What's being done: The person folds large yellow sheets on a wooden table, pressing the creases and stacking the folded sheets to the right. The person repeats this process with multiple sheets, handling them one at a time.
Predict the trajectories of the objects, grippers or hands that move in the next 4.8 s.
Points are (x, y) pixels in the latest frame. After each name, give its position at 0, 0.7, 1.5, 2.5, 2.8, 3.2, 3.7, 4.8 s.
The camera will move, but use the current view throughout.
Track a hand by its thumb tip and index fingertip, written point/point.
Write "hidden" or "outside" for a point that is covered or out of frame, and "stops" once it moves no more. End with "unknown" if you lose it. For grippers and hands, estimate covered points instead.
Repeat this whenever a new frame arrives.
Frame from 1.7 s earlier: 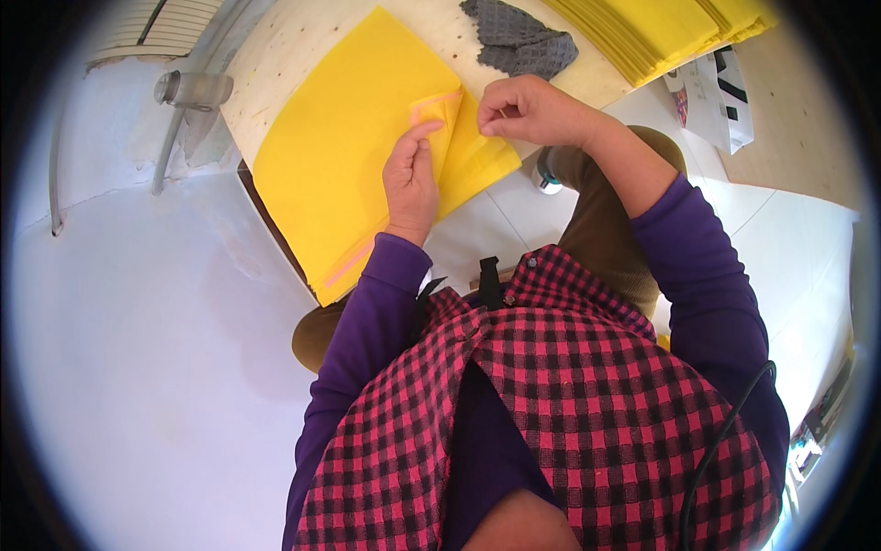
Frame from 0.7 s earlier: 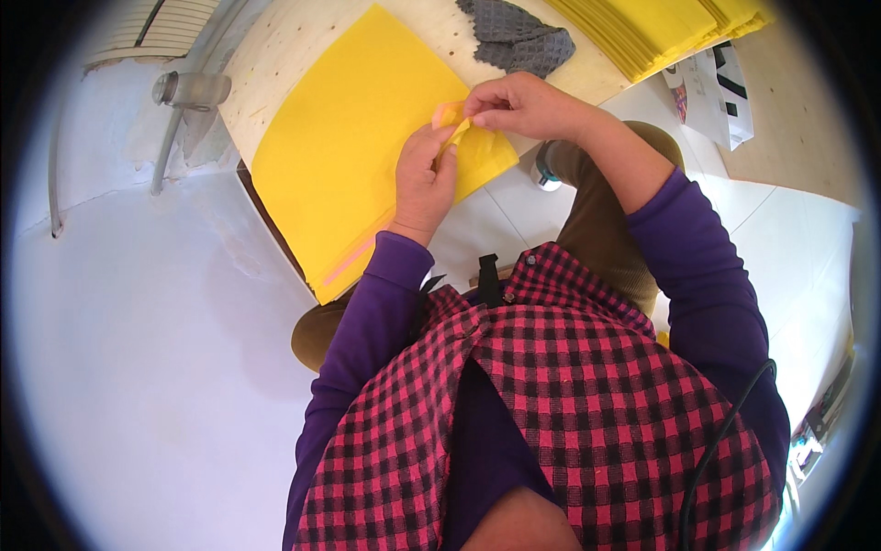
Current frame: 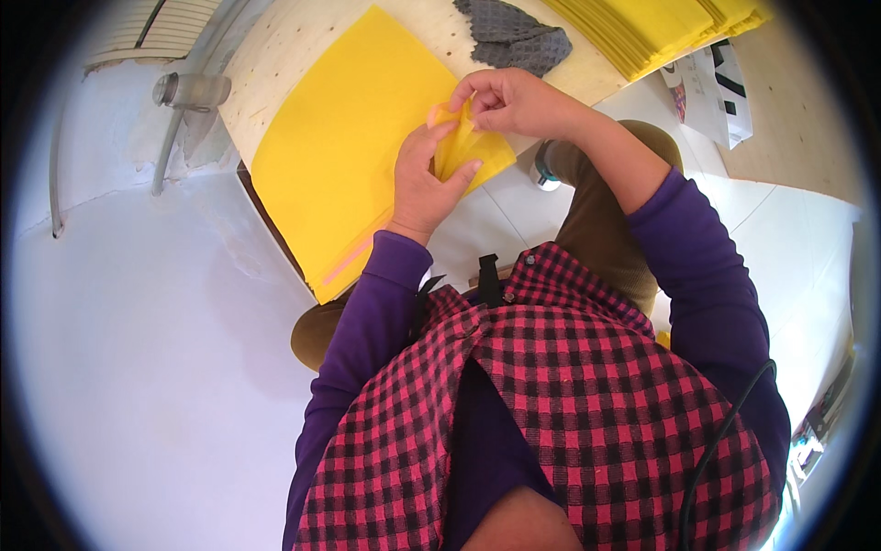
left hand: (461, 158)/(453, 128) (443, 153)/(460, 131) (457, 156)/(451, 147) (436, 148)/(426, 110) (432, 152)/(449, 123) (443, 156)/(456, 149) (449, 153)/(456, 144) (450, 151)/(458, 142)
right hand: (474, 127)/(456, 112) (492, 143)/(489, 133) (481, 118)/(476, 113) (504, 147)/(498, 139) (500, 142)/(498, 138) (490, 136)/(493, 131) (514, 64)/(513, 55) (500, 143)/(499, 134)

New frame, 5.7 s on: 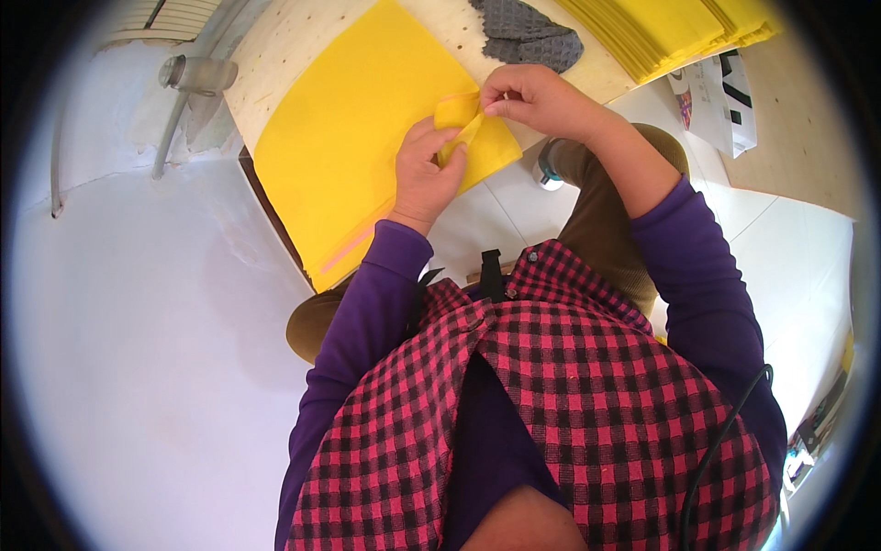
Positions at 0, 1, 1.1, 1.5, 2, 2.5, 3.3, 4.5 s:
left hand: (460, 150)/(459, 131) (451, 143)/(447, 106) (450, 144)/(448, 107) (451, 145)/(452, 108) (458, 150)/(456, 109) (445, 140)/(432, 98) (471, 155)/(469, 132) (466, 149)/(466, 132)
right hand: (493, 112)/(493, 107) (500, 136)/(503, 128) (501, 133)/(504, 127) (492, 129)/(494, 122) (476, 120)/(478, 111) (518, 138)/(506, 126) (494, 128)/(495, 119) (485, 115)/(502, 136)

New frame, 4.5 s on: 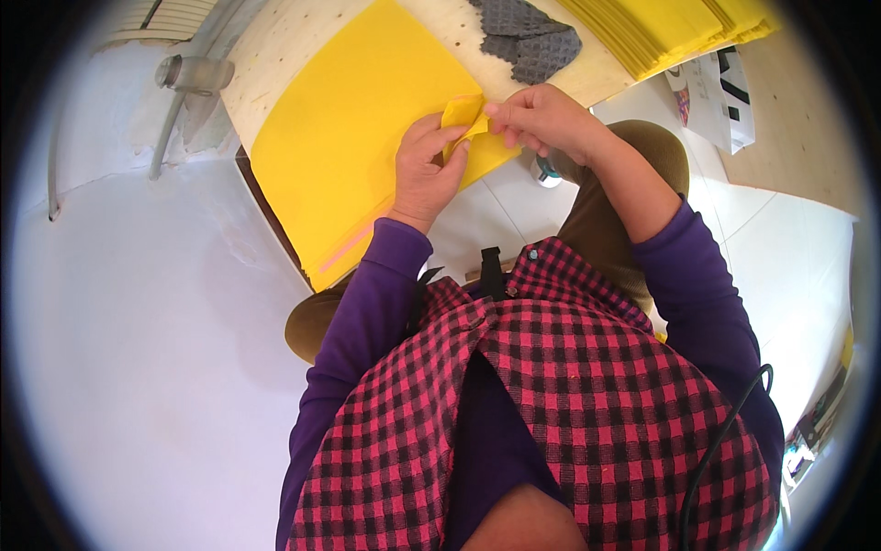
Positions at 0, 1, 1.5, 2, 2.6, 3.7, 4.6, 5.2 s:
left hand: (464, 146)/(464, 129) (467, 149)/(463, 129) (460, 144)/(457, 131) (440, 136)/(432, 106) (453, 147)/(466, 138) (443, 143)/(458, 132) (472, 153)/(467, 134) (457, 144)/(454, 132)
right hand: (483, 112)/(500, 132) (477, 125)/(497, 137) (482, 106)/(485, 120) (512, 145)/(503, 127) (502, 138)/(504, 131) (506, 108)/(502, 97) (498, 127)/(500, 122) (500, 123)/(499, 113)

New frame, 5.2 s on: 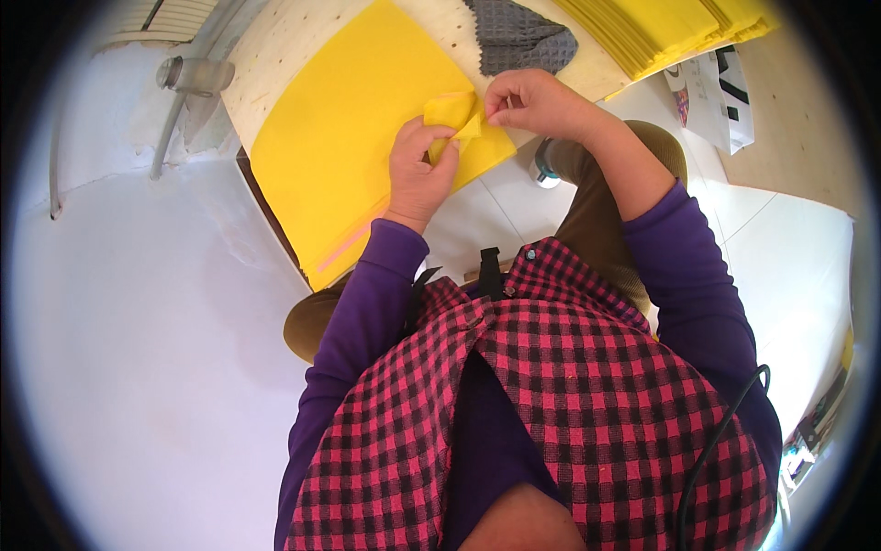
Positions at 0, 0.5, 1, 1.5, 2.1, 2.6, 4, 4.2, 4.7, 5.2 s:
bunch of large yellow sheets: (366, 138) (366, 138) (365, 138) (365, 139) (365, 139) (357, 145) (350, 156) (355, 152) stops
left hand: (453, 144)/(450, 133) (448, 141)/(444, 130) (451, 142)/(445, 131) (461, 151)/(451, 133) (459, 148)/(442, 108) (399, 198)/(379, 158) (296, 238)/(300, 229) (291, 228)/(301, 223) (290, 220)/(301, 225) (297, 219)/(297, 226)
right hand: (496, 123)/(495, 114) (503, 140)/(500, 131) (496, 132)/(496, 126) (490, 129)/(494, 122) (490, 109)/(455, 76) (469, 112)/(464, 103) (484, 73)/(480, 75) (475, 61)/(482, 69) (463, 53)/(468, 55) (462, 57)/(465, 42)

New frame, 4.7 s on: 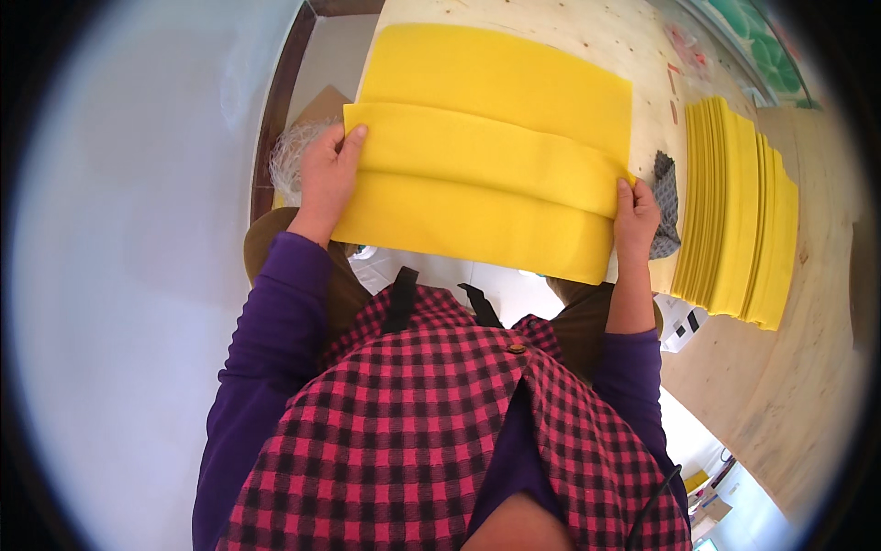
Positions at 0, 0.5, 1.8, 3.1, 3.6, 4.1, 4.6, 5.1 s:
left hand: (362, 129)/(359, 141) (365, 133)/(351, 137) (375, 125)/(357, 128) (572, 180)/(563, 130) (437, 133)/(407, 86) (437, 135)/(405, 88) (404, 138)/(384, 99) (332, 152)/(347, 147)
right hand: (621, 180)/(618, 181) (615, 179)/(625, 171) (436, 128)/(462, 82) (571, 166)/(615, 146) (573, 166)/(615, 147) (526, 167)/(570, 137) (586, 186)/(620, 163) (628, 211)/(610, 214)

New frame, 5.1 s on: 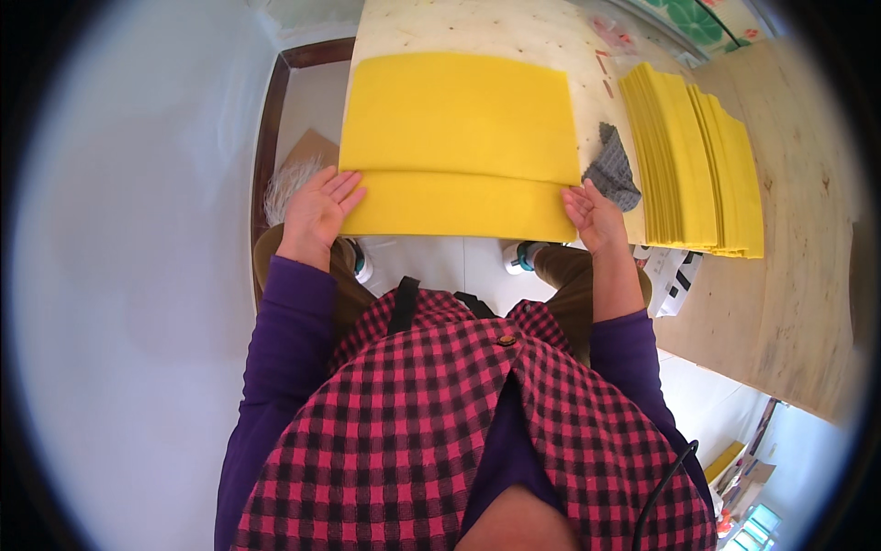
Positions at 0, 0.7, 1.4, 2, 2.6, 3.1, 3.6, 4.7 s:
left hand: (327, 170)/(338, 168) (339, 141)/(332, 137) (339, 143)/(331, 134) (347, 149)/(338, 130) (353, 84)/(346, 75) (349, 88)/(350, 82) (343, 116)/(347, 113) (346, 119)/(350, 117)
right hand: (587, 179)/(573, 188) (580, 172)/(584, 172) (593, 179)/(584, 175) (585, 168)/(569, 172) (562, 107)/(564, 108) (566, 106)/(564, 102) (569, 141)/(567, 139) (470, 112)/(482, 83)

